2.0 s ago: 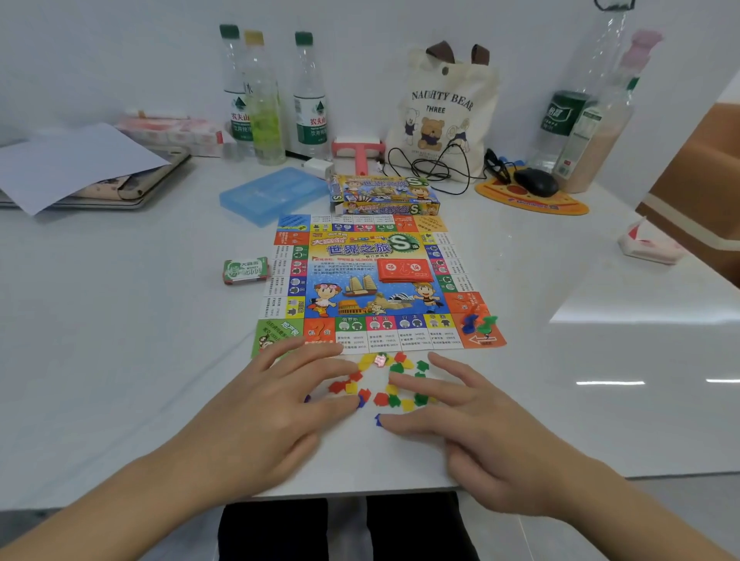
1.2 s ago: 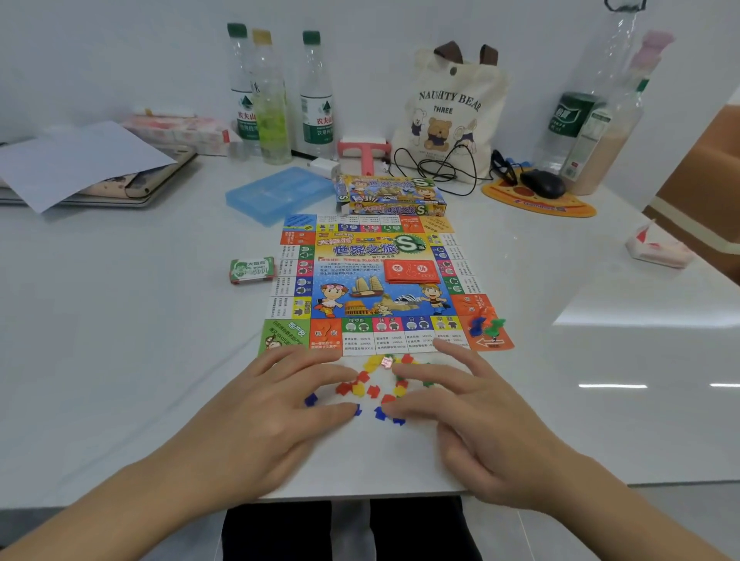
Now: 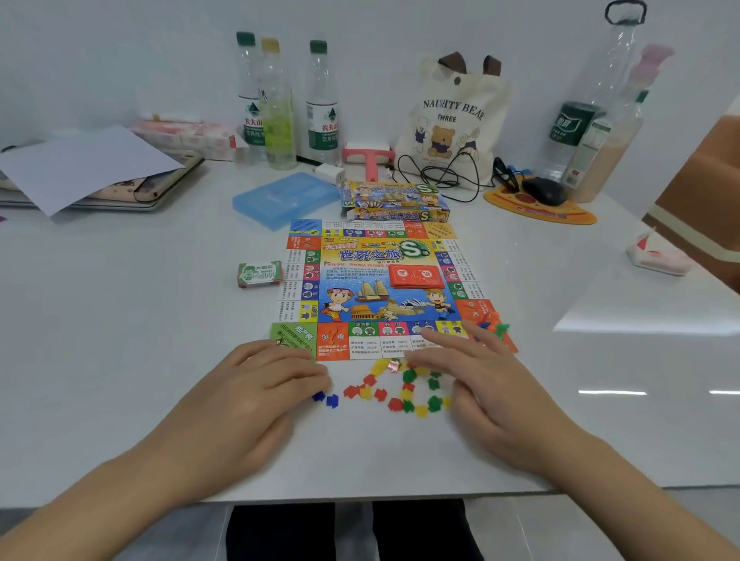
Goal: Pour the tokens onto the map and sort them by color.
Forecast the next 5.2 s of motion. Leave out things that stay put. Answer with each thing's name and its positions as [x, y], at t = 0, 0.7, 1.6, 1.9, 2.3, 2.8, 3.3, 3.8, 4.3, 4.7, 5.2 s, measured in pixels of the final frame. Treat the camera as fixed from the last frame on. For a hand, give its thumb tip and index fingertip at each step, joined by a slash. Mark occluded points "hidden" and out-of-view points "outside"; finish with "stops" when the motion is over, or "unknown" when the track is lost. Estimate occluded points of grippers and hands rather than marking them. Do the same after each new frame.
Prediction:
red plastic tokens: [371, 391] [365, 389] [358, 392] [352, 390] [358, 389] [361, 374] [381, 380] stops
yellow plastic tokens: [379, 369] [382, 368] [385, 365] [383, 366] [383, 366] [381, 369] [391, 365] [388, 370] [385, 376] [398, 379] [389, 379]
green plastic tokens: [422, 389] [422, 389] [422, 389] [422, 389] [422, 389] [422, 389] [434, 389] stops
left hand: [288, 404]/[326, 388] [333, 415]/[368, 408] [328, 399]/[371, 373] [328, 392]/[368, 361] [319, 395]/[356, 375] [338, 397]/[370, 391] [341, 401]/[381, 366] [350, 397]/[394, 362] [347, 376]/[380, 334] [352, 390]/[395, 364] [355, 413]/[401, 392]
right hand: [457, 379]/[408, 356] [441, 409]/[387, 384] [445, 402]/[394, 382] [447, 395]/[396, 375] [440, 399]/[383, 379] [441, 398]/[387, 377] [456, 391]/[404, 369] [473, 392]/[421, 359] [469, 389]/[419, 359] [486, 391]/[432, 360] [485, 415]/[431, 386]

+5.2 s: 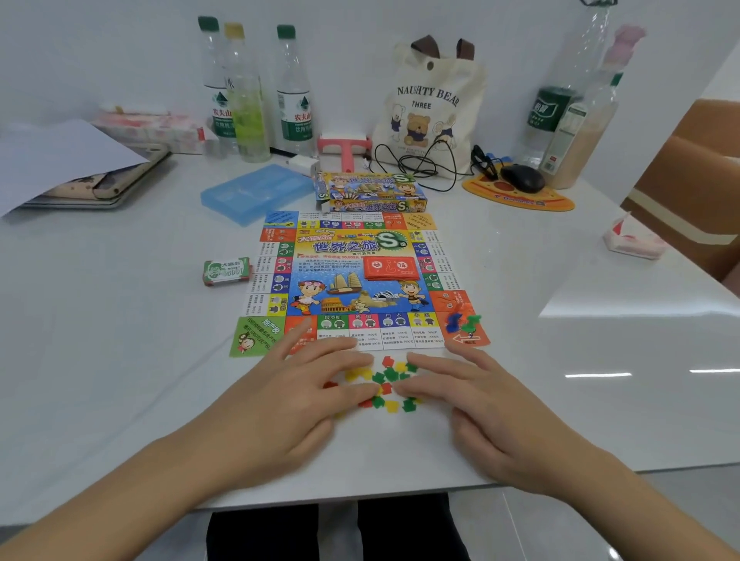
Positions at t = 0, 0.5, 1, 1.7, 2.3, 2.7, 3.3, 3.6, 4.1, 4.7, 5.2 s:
blue plastic tokens: [290, 397] [290, 397] [290, 397] [290, 397] [290, 397] [290, 397] [273, 395] [271, 392] [262, 386] [250, 379] [250, 379]
red plastic tokens: [331, 385] [331, 385] [331, 385] [331, 385] [333, 388] [315, 388] [312, 388] [318, 391] [318, 391] [319, 388] [321, 397]
left hand: [324, 412]/[372, 387] [315, 405]/[359, 384] [325, 404]/[347, 404] [305, 398]/[348, 377] [331, 410]/[368, 409] [302, 401]/[328, 408] [256, 395]/[296, 400] [246, 400]/[287, 400] [318, 384]/[352, 371] [277, 381]/[314, 374] [301, 388]/[337, 380]
right hand: [456, 408]/[400, 381] [448, 405]/[391, 384] [449, 419]/[394, 404] [435, 410]/[378, 378] [439, 415]/[396, 407] [412, 437]/[357, 421] [385, 409]/[336, 389] [399, 399]/[351, 383] [449, 374]/[407, 351] [395, 374]/[357, 343] [436, 369]/[390, 356]

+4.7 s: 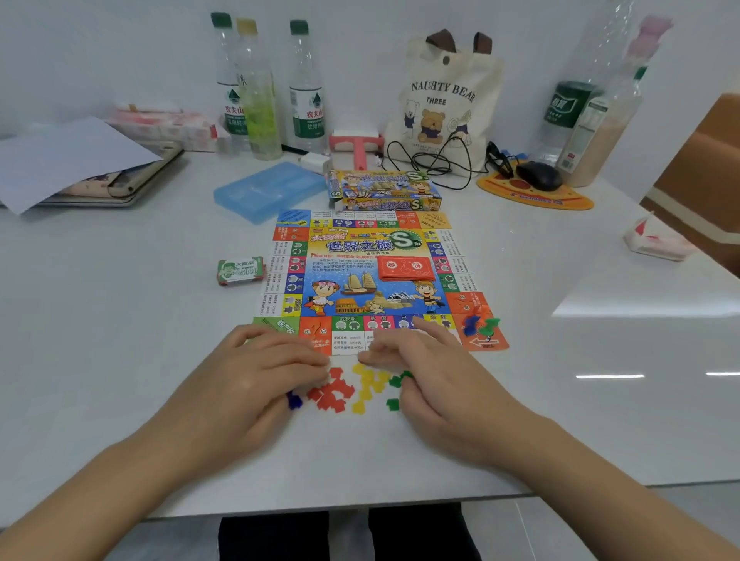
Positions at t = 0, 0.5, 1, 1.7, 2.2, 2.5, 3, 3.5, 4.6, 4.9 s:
yellow plastic tokens: [369, 385] [369, 385] [377, 376] [368, 389] [374, 385] [371, 386] [366, 388] [382, 377] [371, 386] [376, 388]
green plastic tokens: [398, 390] [398, 390] [398, 390] [398, 390] [419, 393] [423, 395] [399, 381] [412, 394] hidden hidden
left hand: [290, 384]/[326, 378] [315, 392]/[350, 384] [350, 405]/[392, 383] [346, 383]/[377, 363] [367, 417]/[413, 397] [382, 407]/[421, 382] [319, 408]/[358, 372] [351, 433]/[384, 379] [309, 417]/[360, 398] [298, 421]/[354, 404]
right hand: [410, 378]/[371, 346] [453, 374]/[404, 359] [463, 384]/[420, 363] [470, 382]/[422, 361] [501, 406]/[449, 400] [512, 418]/[457, 416] [432, 430]/[377, 406] [457, 424]/[408, 389] [430, 406]/[379, 376] [420, 398]/[367, 362]

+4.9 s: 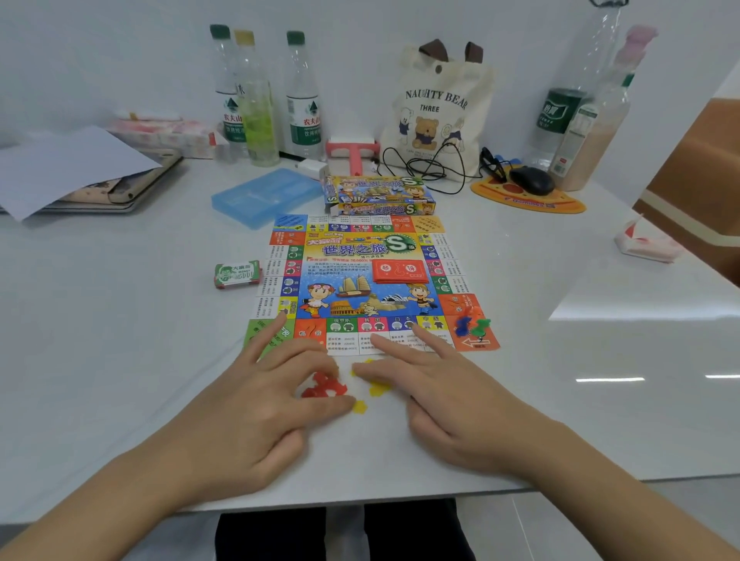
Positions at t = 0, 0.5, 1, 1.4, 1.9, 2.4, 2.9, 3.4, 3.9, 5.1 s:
yellow plastic tokens: [371, 387] [383, 386] [390, 382] [397, 393] [396, 392] [399, 391] stops
green plastic tokens: hidden [422, 396] [423, 383] [430, 397] [430, 380] [428, 385] [428, 385] [434, 388] stops
left hand: [294, 419]/[349, 403] [323, 432]/[376, 412] [347, 434]/[394, 395] [354, 427]/[400, 385] [353, 434]/[403, 389] [356, 441]/[394, 384] [342, 435]/[385, 385] [325, 432]/[374, 402] [317, 401]/[358, 374] [243, 287]/[231, 279]
right hand: [414, 397]/[362, 362] [467, 409]/[410, 388] [481, 427]/[427, 390] [465, 413]/[416, 377] [476, 423]/[421, 392] [476, 424]/[423, 388] [476, 416]/[426, 388] [492, 416]/[445, 402] [502, 409]/[455, 396] [408, 320]/[368, 319]

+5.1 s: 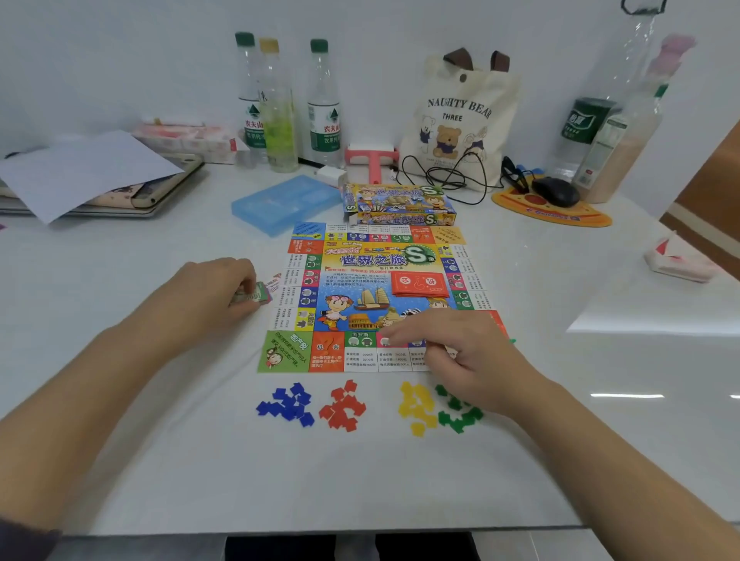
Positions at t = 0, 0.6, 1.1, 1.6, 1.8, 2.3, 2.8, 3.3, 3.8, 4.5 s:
stack of green and white play money: [250, 294] [252, 291] [266, 295] [268, 292] [268, 296] [267, 298] [261, 304] [251, 290] stops
left hand: [261, 297]/[249, 288] [268, 287]/[254, 273] [272, 279]/[282, 274] [264, 281]/[274, 270] [263, 281]/[273, 278] [265, 281]/[278, 281] [270, 281]/[260, 265] [259, 281]/[248, 268] [262, 287]/[244, 271] [254, 293]/[240, 294]

